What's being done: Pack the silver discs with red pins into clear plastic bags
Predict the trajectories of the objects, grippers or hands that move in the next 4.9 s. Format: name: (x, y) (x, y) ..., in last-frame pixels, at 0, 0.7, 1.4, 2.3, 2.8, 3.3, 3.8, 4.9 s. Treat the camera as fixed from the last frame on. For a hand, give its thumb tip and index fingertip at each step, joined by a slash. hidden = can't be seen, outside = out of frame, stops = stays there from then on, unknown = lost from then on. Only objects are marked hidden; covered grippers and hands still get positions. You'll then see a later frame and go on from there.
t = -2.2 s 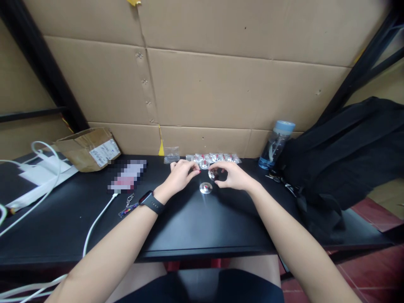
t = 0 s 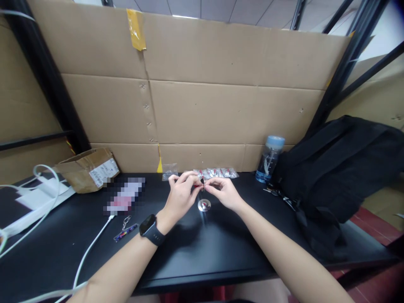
silver disc with red pin: (204, 205) (204, 205) (204, 205) (197, 190) (199, 187) (201, 189) (202, 191) (206, 189)
left hand: (200, 184)/(199, 184) (202, 187)/(201, 176) (203, 195)/(204, 181) (194, 189)/(195, 191) (200, 187)/(199, 190) (201, 189)/(200, 191) (200, 191)/(200, 192) (180, 192)/(177, 188)
right hand: (204, 187)/(204, 187) (207, 189)/(206, 191) (208, 190)/(207, 192) (208, 190)/(208, 191) (205, 185)/(209, 186) (203, 187)/(207, 188) (203, 189)/(201, 184) (206, 197)/(201, 184)

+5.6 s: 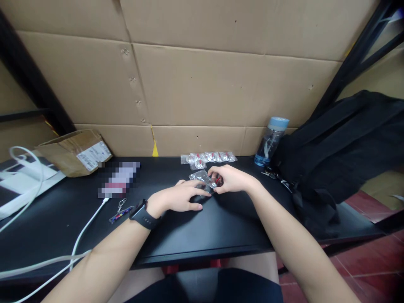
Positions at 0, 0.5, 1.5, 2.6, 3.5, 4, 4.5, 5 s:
silver disc with red pin: (217, 178) (214, 184) (202, 183) (198, 183) (199, 176) stops
silver disc with red pin: (215, 179) (213, 185) (201, 184) hidden hidden hidden hidden hidden
left hand: (201, 209)/(211, 197) (203, 203)/(209, 195) (200, 210)/(207, 195) (187, 186)/(194, 182) (191, 179)/(188, 185) (196, 186)/(197, 177) (190, 176)/(192, 167) (191, 176)/(188, 172)
right hand: (217, 191)/(208, 178) (216, 194)/(209, 183) (206, 187)/(200, 177) (210, 188)/(204, 183) (208, 178)/(209, 182) (206, 184)/(197, 174) (207, 181)/(203, 168) (205, 184)/(196, 184)

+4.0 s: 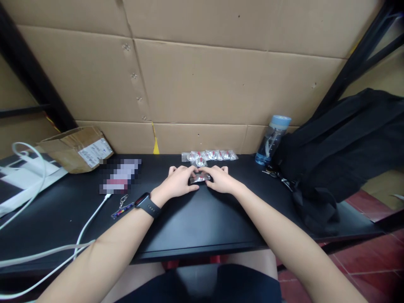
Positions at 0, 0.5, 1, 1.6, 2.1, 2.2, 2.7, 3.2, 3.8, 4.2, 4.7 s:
silver disc with red pin: (201, 178) (200, 174) (199, 176) (211, 163) (212, 161) (212, 161) (212, 161) (212, 161) (212, 161) (209, 162) (215, 169)
clear plastic bag: (201, 178) (200, 174) (198, 176) (211, 163) (212, 161) (212, 161) (212, 161) (212, 161) (212, 161) (209, 162) (213, 167)
left hand: (197, 183)/(198, 174) (191, 174)/(193, 165) (191, 174)/(189, 169) (181, 174)/(179, 171) (182, 173)/(181, 166) stops
right hand: (207, 182)/(198, 171) (208, 178)/(203, 165) (205, 182)/(197, 181) (215, 173)/(212, 167) (209, 178)/(216, 167) (209, 180)/(219, 167) (209, 177)/(222, 165) (212, 173)/(220, 163) (213, 172)/(213, 159) (212, 169)/(209, 161) (217, 162)/(218, 164)

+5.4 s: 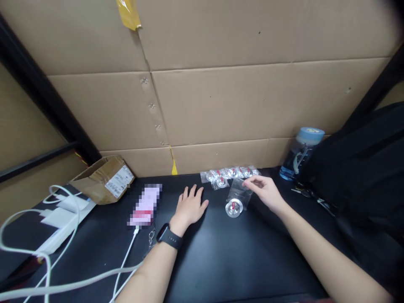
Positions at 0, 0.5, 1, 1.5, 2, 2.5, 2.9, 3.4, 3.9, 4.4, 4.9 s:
clear plastic bag: (239, 195) (249, 183) (239, 198) (187, 166) (184, 174) stops
clear plastic bag: (219, 183) (219, 183) (219, 183) (219, 183) (219, 183) (222, 185) (221, 189) (221, 192) (233, 196) (234, 194) (233, 190)
silver disc with red pin: (221, 182) (221, 182) (221, 182) (221, 182) (221, 182) (222, 184) (221, 189) (222, 192) (232, 200) (233, 200) (222, 207)
left hand: (207, 200)/(202, 188) (223, 202)/(227, 188) (239, 212)/(245, 210) (190, 175)/(193, 171) (206, 182)/(209, 175) (221, 193)/(222, 181) (219, 195)/(222, 187) (219, 184)/(221, 184) (233, 202)/(229, 179) (229, 192)/(229, 188) (225, 184)/(224, 182)
right hand: (244, 183)/(245, 186) (261, 169)/(258, 174) (242, 185)/(241, 191) (242, 184)/(237, 185) (240, 185)/(237, 189) (241, 186)/(237, 189) (240, 190)/(237, 190) (239, 191)/(236, 188) (240, 188)/(238, 189) (243, 184)/(240, 185) (242, 185)/(243, 175)

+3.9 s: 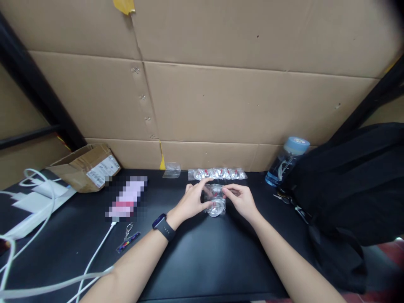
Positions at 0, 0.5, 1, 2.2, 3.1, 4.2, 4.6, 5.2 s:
clear plastic bag: (215, 197) (216, 194) (215, 191) (214, 193) (172, 170) stops
silver disc with red pin: (214, 200) (214, 200) (203, 208) stops
clear plastic bag: (196, 174) (196, 174) (196, 174) (196, 174) (196, 174) (195, 177) (189, 180) (209, 190)
silver disc with red pin: (199, 174) (199, 174) (199, 174) (199, 174) (199, 174) (196, 177) (201, 181) (211, 190)
left hand: (214, 203)/(213, 180) (211, 193)/(213, 189) (208, 185)/(208, 182) (211, 200)/(215, 198) (171, 179)/(175, 171) (192, 184)/(194, 174) (188, 184)/(189, 182) (209, 191)/(213, 184)
right hand: (222, 190)/(221, 190) (225, 186)/(223, 187) (224, 187)/(226, 178) (219, 195)/(219, 177) (223, 192)/(225, 181) (219, 196)/(221, 186) stops

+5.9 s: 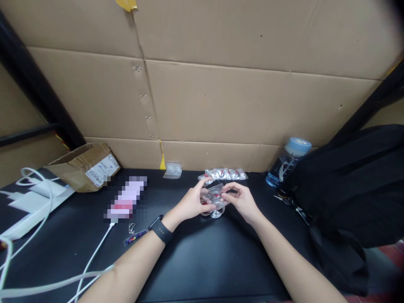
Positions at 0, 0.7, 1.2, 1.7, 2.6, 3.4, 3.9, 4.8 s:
clear plastic bag: (215, 197) (217, 196) (217, 200) (218, 200) (218, 190) (216, 201) (220, 195) (174, 169)
silver disc with red pin: (215, 194) (218, 189) (218, 191) (218, 191) (216, 199) hidden hidden (211, 208)
left hand: (217, 208)/(214, 179) (209, 199)/(215, 191) (211, 194)/(215, 187) (211, 200)/(219, 183) (212, 190)/(212, 185) (215, 195)/(217, 184) (218, 209)/(221, 190) (176, 175)/(177, 172)
right hand: (222, 196)/(223, 190) (222, 193)/(222, 190) (224, 191)/(222, 190) (228, 189)/(226, 191) (228, 187)/(226, 180) (225, 193)/(222, 191) (225, 194)/(223, 177) (227, 190)/(226, 183)

